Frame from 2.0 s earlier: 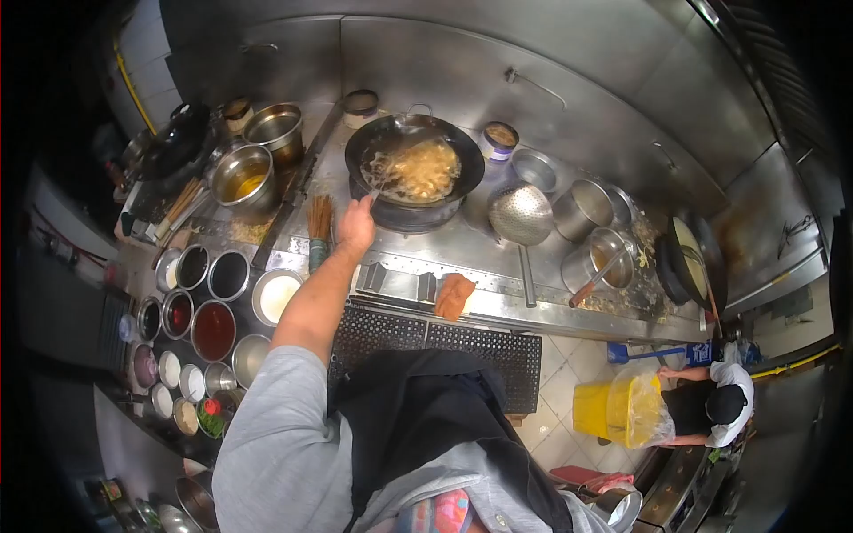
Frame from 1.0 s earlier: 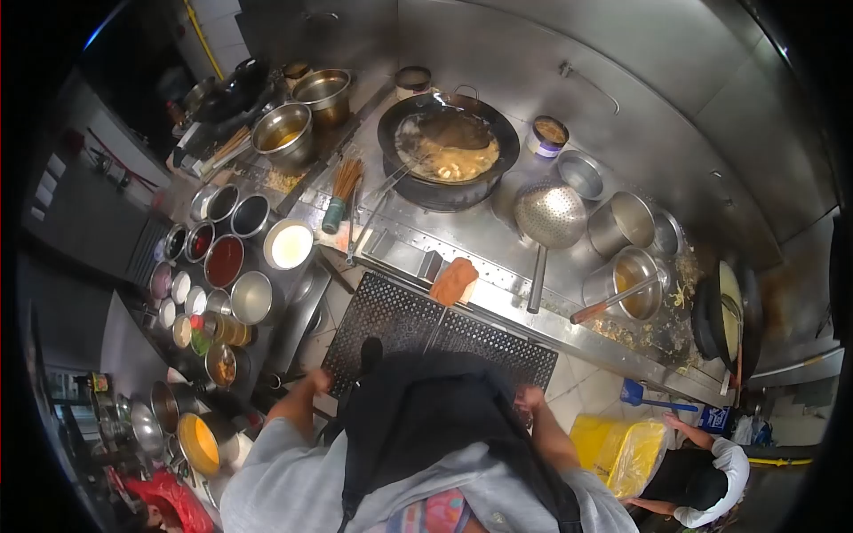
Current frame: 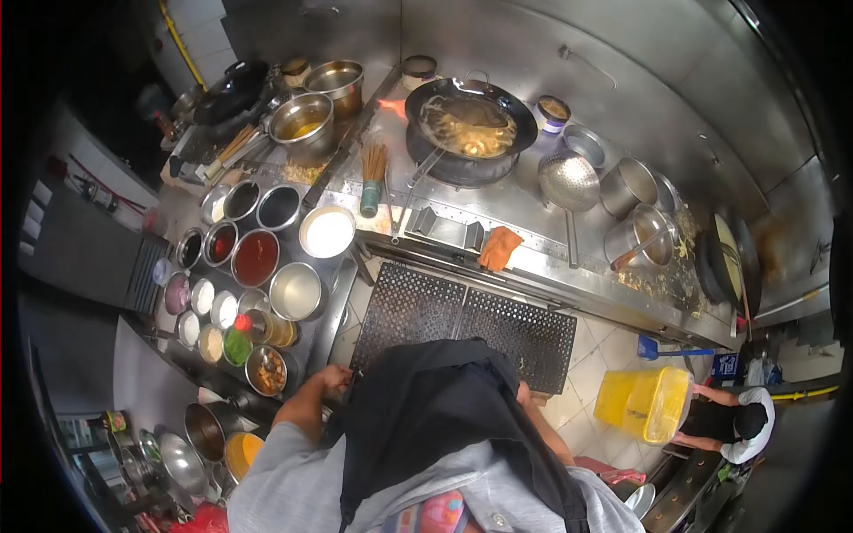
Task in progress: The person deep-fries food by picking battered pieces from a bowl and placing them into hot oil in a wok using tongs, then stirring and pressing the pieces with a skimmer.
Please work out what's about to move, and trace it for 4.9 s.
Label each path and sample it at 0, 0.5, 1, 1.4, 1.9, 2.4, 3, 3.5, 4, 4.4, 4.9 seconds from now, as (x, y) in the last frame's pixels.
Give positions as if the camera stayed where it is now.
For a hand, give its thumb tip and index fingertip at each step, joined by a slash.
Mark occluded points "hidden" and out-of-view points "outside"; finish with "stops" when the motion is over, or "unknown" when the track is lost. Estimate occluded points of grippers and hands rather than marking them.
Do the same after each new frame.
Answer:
left hand: (351, 376)/(353, 376) (347, 363)/(348, 365) (348, 390)/(348, 390) (349, 390)/(350, 389) (346, 365)/(347, 370) (340, 376)/(341, 376) (340, 367)/(340, 358) (356, 346)/(357, 339) (346, 355)/(350, 355) (358, 315)/(362, 316) (432, 174)/(432, 148)
right hand: (501, 384)/(500, 386) (488, 393)/(489, 393) (491, 373)/(492, 373) (490, 382)/(492, 382) (494, 388)/(489, 389) (493, 381)/(493, 386) (518, 374)/(517, 377) (492, 400)/(487, 401) (495, 391)/(491, 394) (494, 386)/(493, 382) (536, 368)/(532, 371)

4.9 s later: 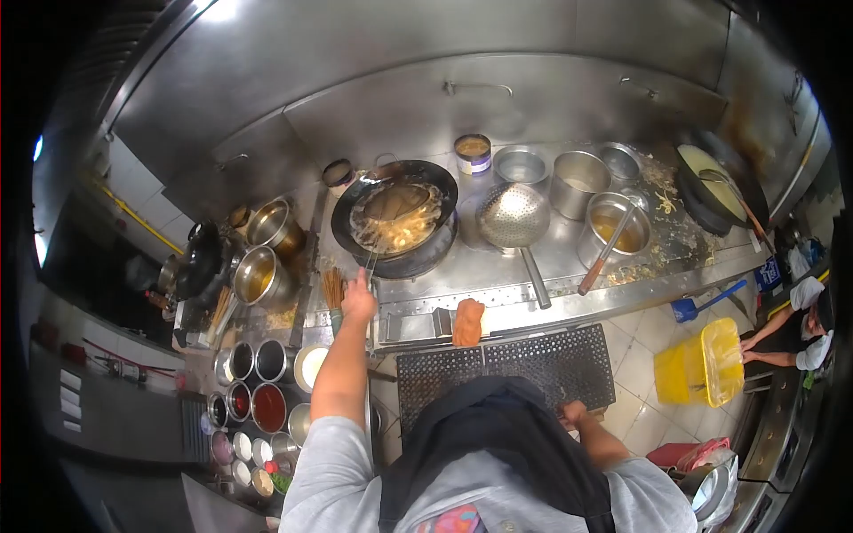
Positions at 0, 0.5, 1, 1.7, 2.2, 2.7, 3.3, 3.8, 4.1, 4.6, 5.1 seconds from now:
long-handled wire mesh skimmer: (395, 203) (372, 198) (387, 194) (373, 215) (366, 199) (375, 191) (380, 176) (392, 176) (382, 179) (375, 177) (392, 173)
left hand: (368, 293)/(357, 269) (322, 294)/(319, 274) (342, 289)/(339, 273) (347, 290)/(342, 276) (338, 295)/(335, 279) (339, 303)/(336, 284) (350, 290)/(348, 270) (355, 277)/(355, 260) (341, 290)/(342, 271) (340, 294)/(339, 274) (347, 248)/(351, 231)
right hand: (559, 408)/(557, 411) (563, 403)/(561, 402) (536, 423)/(535, 427) (537, 444)/(534, 446) (537, 431)/(535, 433) stops

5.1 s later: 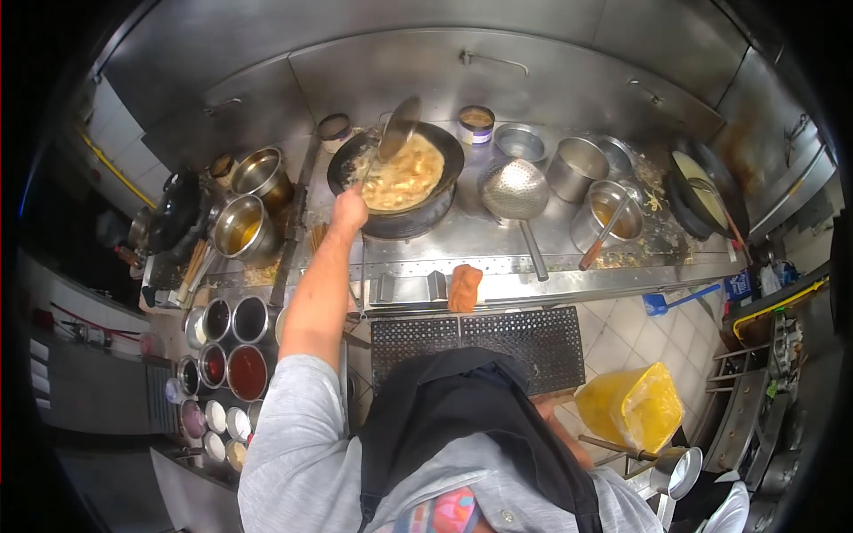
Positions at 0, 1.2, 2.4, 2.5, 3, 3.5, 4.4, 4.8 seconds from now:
long-handled wire mesh skimmer: (399, 131) (372, 141) (373, 162) (375, 157) (413, 148) (420, 155) (346, 148) (367, 154)
left hand: (355, 198)/(360, 181) (324, 247)/(324, 229) (345, 243)/(338, 227) (346, 241)/(342, 224) (347, 241)/(353, 222) (357, 252)/(368, 226) (321, 228)/(319, 207) (321, 252)/(320, 234)

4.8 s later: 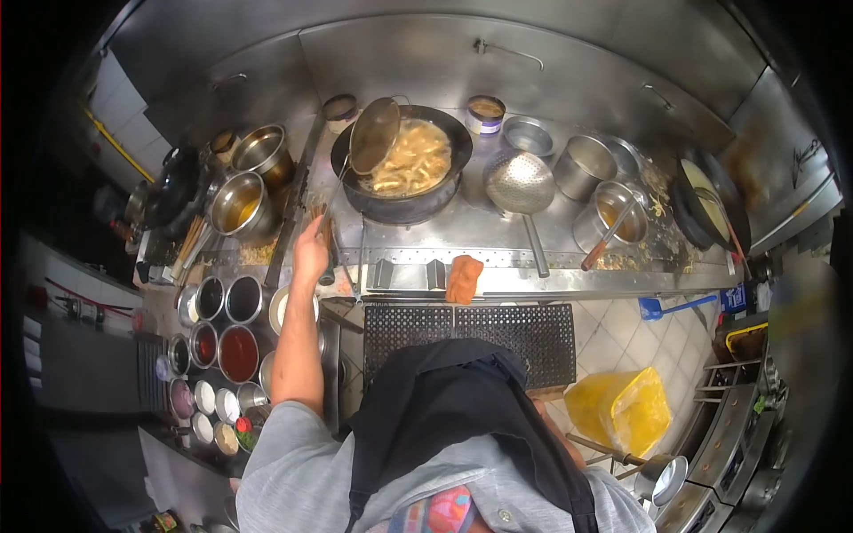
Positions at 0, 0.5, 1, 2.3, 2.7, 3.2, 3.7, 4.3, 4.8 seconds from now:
long-handled wire mesh skimmer: (373, 136) (405, 136) (359, 133) (373, 131) (387, 142) (400, 146) stops
left hand: (320, 234)/(320, 215) (344, 220)/(349, 201) (338, 212)/(335, 195) (327, 232)/(328, 212) (354, 227)/(358, 206) (367, 257)/(363, 233) (376, 429)/(376, 428) (363, 430)/(364, 423) (367, 434)/(367, 434)
right hand: (520, 401)/(514, 404) (516, 398)/(514, 401) (511, 425)/(513, 419) (516, 400)/(515, 400) (516, 404)/(516, 404) (531, 389)/(528, 393) (538, 360)/(533, 359) (504, 417)/(502, 417) (498, 416)/(498, 414)

